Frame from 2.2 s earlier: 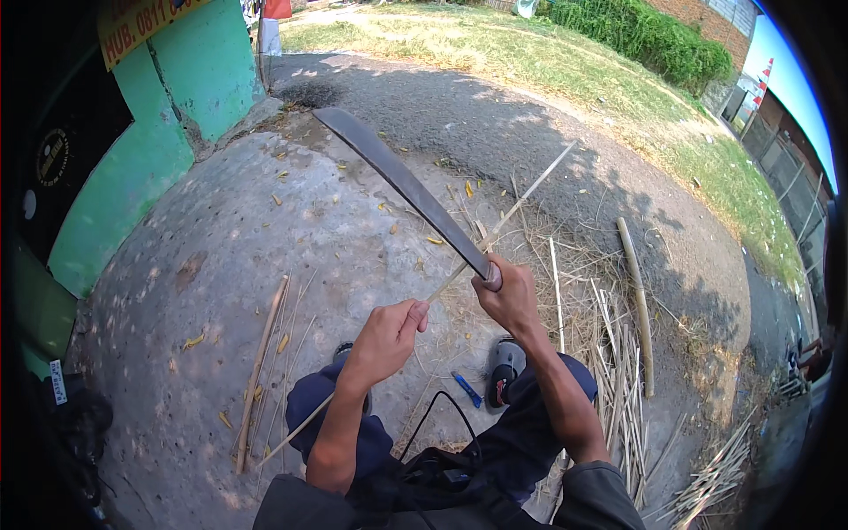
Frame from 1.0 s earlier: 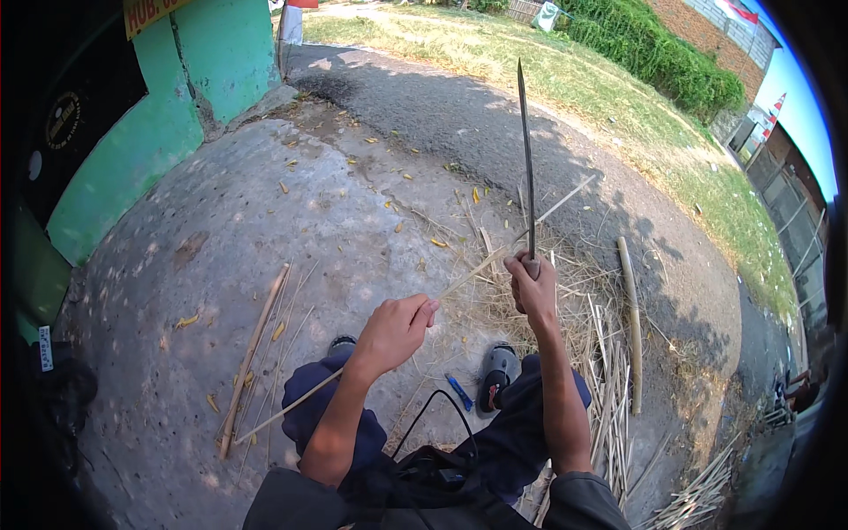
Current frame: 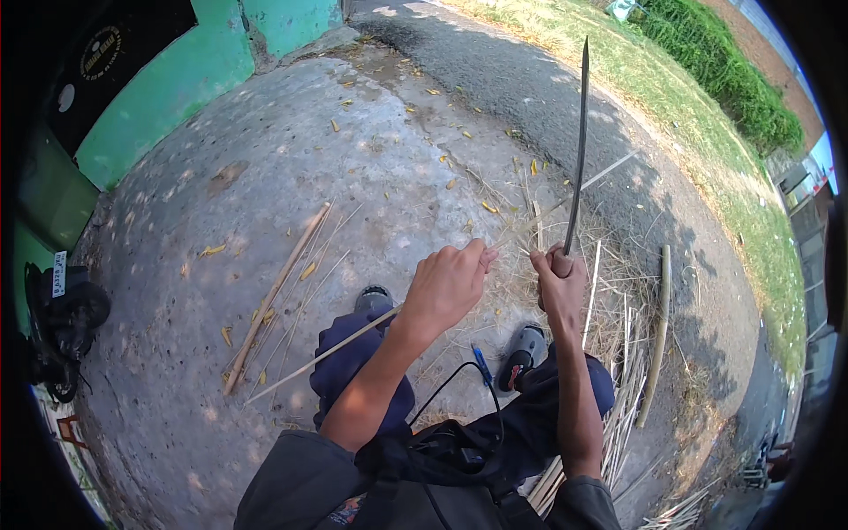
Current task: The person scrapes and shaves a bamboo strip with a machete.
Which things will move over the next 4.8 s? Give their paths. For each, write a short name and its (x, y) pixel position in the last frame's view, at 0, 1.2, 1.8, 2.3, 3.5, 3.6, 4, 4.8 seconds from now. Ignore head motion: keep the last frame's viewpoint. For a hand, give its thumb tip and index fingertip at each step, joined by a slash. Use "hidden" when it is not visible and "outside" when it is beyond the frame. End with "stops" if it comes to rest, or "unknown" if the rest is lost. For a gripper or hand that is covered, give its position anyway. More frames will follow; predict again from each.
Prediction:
machete: (579, 170) (476, 152) (475, 160) (493, 145) (477, 170) (477, 164) (487, 157) (478, 161)
long thin bamboo strip: (464, 272) (494, 254) (479, 264) (492, 265) (494, 272) (497, 267) (491, 265) (483, 275)
left hand: (489, 253)/(474, 265) (505, 248)/(489, 267) (489, 261)/(475, 273) (499, 262)/(485, 274) (509, 263)/(494, 286) (509, 260)/(495, 284) (504, 258)/(489, 280) (501, 262)/(483, 282)
right hand: (536, 252)/(543, 264) (517, 252)/(519, 251) (508, 255)/(509, 253) (521, 247)/(523, 249) (523, 267)/(526, 263) (521, 265)/(525, 261) (524, 259)/(526, 256) (533, 249)/(533, 246)

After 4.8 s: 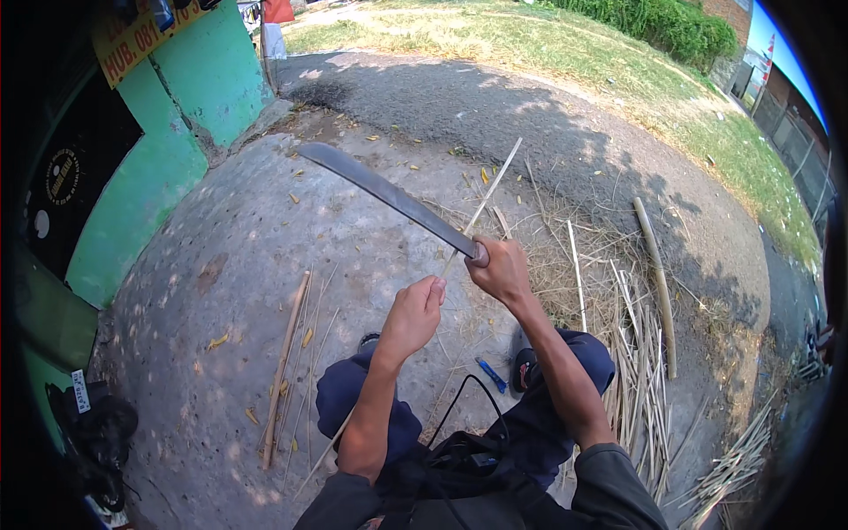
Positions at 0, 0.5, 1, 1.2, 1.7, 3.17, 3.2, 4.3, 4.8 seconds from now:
machete: (398, 199) (452, 159) (404, 196) (449, 157) (432, 172) (387, 215) (385, 216) (391, 194) (408, 185)
long thin bamboo strip: (429, 294) (422, 304) (412, 311) (406, 320) (395, 331) (408, 295) (406, 296) (438, 291) (428, 311)
left hand: (440, 278)/(433, 301) (439, 282)/(430, 304) (419, 298)/(410, 321) (406, 317)/(396, 340) (397, 330)/(389, 352) (427, 284)/(420, 294) (426, 284)/(418, 294) (448, 280)/(437, 307) (436, 301)/(428, 323)
right hand: (472, 256)/(473, 253) (491, 234)/(494, 234) (477, 255)/(479, 251) (491, 241)/(495, 237) (489, 243)/(493, 240) (455, 277)/(472, 268) (454, 278)/(471, 269) (465, 271)/(481, 262) (471, 266)/(487, 264)

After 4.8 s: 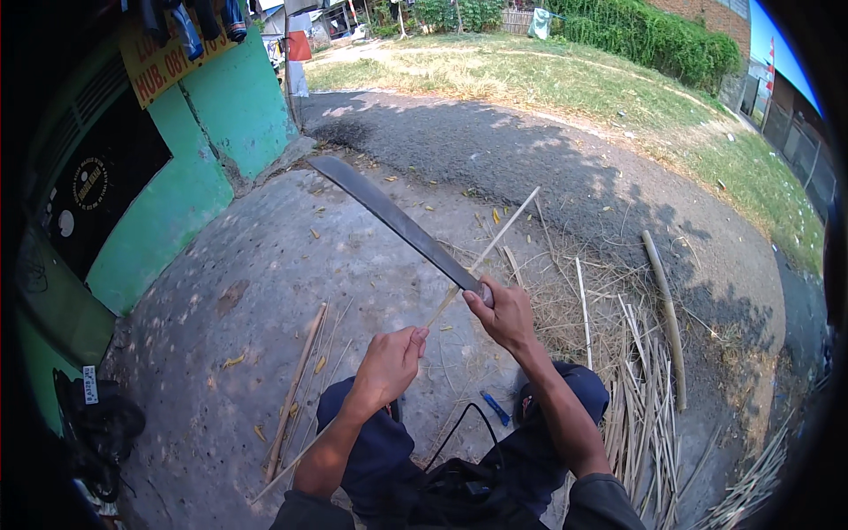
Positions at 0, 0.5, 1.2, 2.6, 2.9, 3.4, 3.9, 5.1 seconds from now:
machete: (404, 225) (421, 215) (412, 223) (543, 215) (481, 234) (453, 233) (459, 217) (390, 250)
long thin bamboo strip: (417, 337) (412, 343) (387, 365) (312, 333) (338, 310) (373, 320) (376, 320) (414, 315)
left hand: (423, 328)/(418, 348) (414, 336)/(406, 360) (387, 366)/(383, 383) (355, 324)/(343, 329) (397, 312)/(388, 311) (403, 320)/(390, 319) (402, 316)/(388, 313) (423, 310)/(420, 318)
right hand: (459, 298)/(476, 298) (467, 290)/(480, 293) (460, 293)/(475, 293) (518, 261)/(519, 259) (488, 306)/(491, 297) (470, 309)/(483, 310) (468, 297)/(479, 295) (454, 315)/(463, 311)

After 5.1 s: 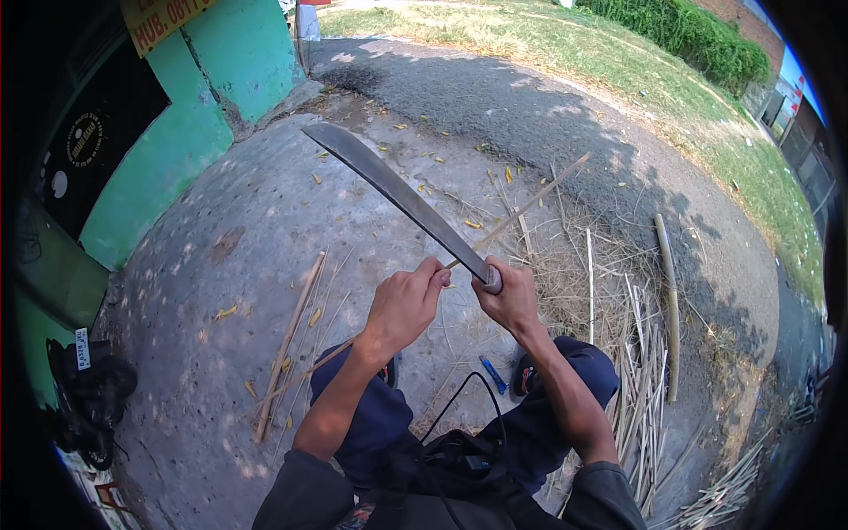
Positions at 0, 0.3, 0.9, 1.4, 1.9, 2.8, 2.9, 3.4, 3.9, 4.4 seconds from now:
machete: (408, 200) (398, 211) (392, 216) (399, 204) (400, 194) (360, 231) (364, 233) (414, 171) (375, 210) (369, 220)
long thin bamboo strip: (432, 277) (447, 290) (458, 284) (454, 286) (447, 294) (448, 290) (449, 287) (447, 297) stops
left hand: (444, 272)/(438, 280) (456, 282)/(451, 301) (465, 283)/(456, 302) (457, 284)/(449, 303) (451, 291)/(442, 313) (448, 289)/(447, 316) (448, 288)/(447, 315) (448, 301)/(444, 325) (446, 292)/(435, 320) (443, 294)/(432, 323)
right hand: (474, 279)/(484, 276) (476, 282)/(484, 278) (485, 279)/(490, 275) (475, 287)/(478, 280) (475, 282)/(479, 275) (465, 294)/(470, 282) (467, 289)/(473, 279) (476, 276)/(481, 269) stops

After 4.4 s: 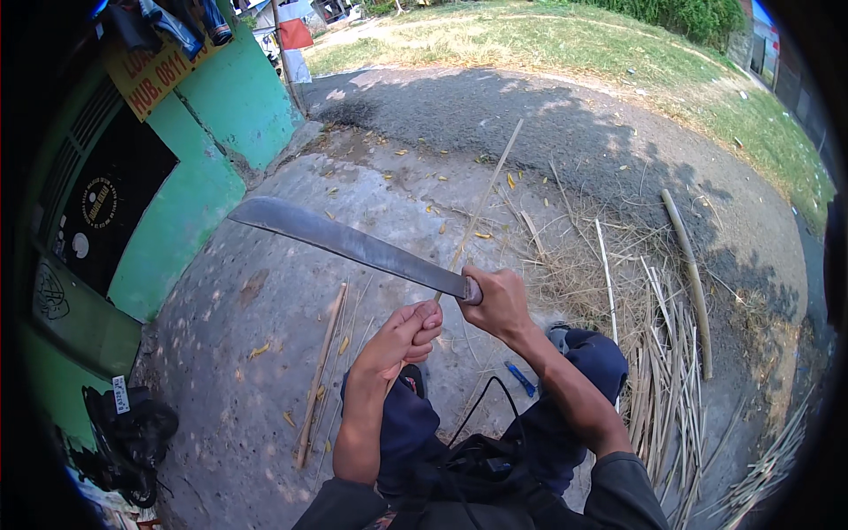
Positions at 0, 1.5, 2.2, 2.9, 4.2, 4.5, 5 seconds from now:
machete: (360, 246) (407, 189) (362, 243) (378, 218) (344, 252) (349, 243) (377, 205)
long thin bamboo strip: (435, 302) (429, 329) (429, 324) (419, 340) (412, 323) (412, 327) (410, 347)
left hand: (432, 303)/(425, 331) (433, 329)/(431, 342) (434, 330)/(426, 342) (424, 347)/(419, 360) (419, 329)/(420, 340) (418, 335)/(420, 345) (417, 345)/(418, 356)
right hand: (465, 286)/(469, 279) (463, 280)/(467, 277) (460, 292)/(460, 285) (464, 279)/(467, 271) (441, 307)/(444, 299) (439, 299)/(445, 296) (443, 289)/(448, 287)

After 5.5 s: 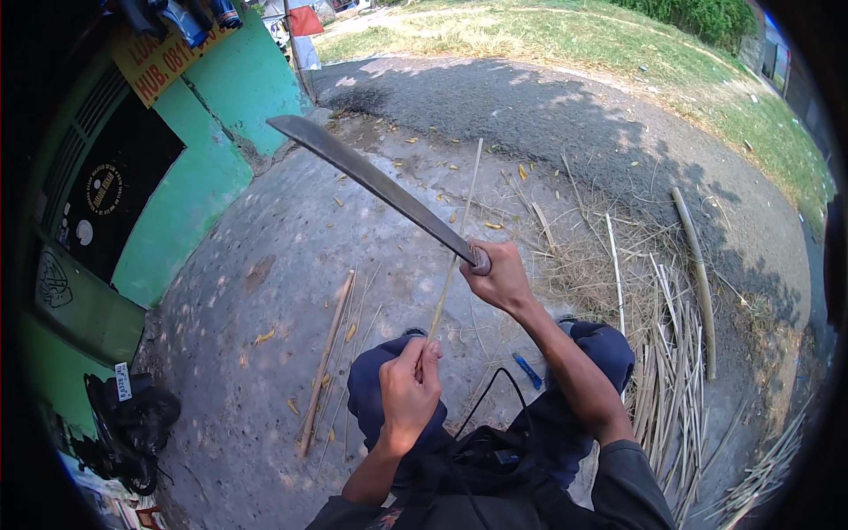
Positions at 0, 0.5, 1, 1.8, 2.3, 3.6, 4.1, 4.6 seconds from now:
machete: (387, 187) (444, 159) (585, 152) (481, 203) (510, 178) (392, 233) (412, 192) (387, 215)
long thin bamboo strip: (428, 344) (423, 351) (328, 347) (343, 184) (462, 185) (500, 184) (500, 196) (488, 195)
left hand: (435, 343)/(435, 355) (430, 357)/(429, 366) (332, 348)/(330, 354) (428, 253)/(426, 248) (468, 288)/(431, 257) (478, 299)/(493, 320) (478, 324)/(475, 338) (472, 326)/(471, 344)
right hand: (465, 266)/(473, 267) (477, 255)/(487, 256) (561, 187)/(561, 198) (478, 283)/(481, 280) (479, 263)/(481, 268) (493, 283)/(502, 276) (491, 276)/(498, 269) (481, 272)/(488, 266)

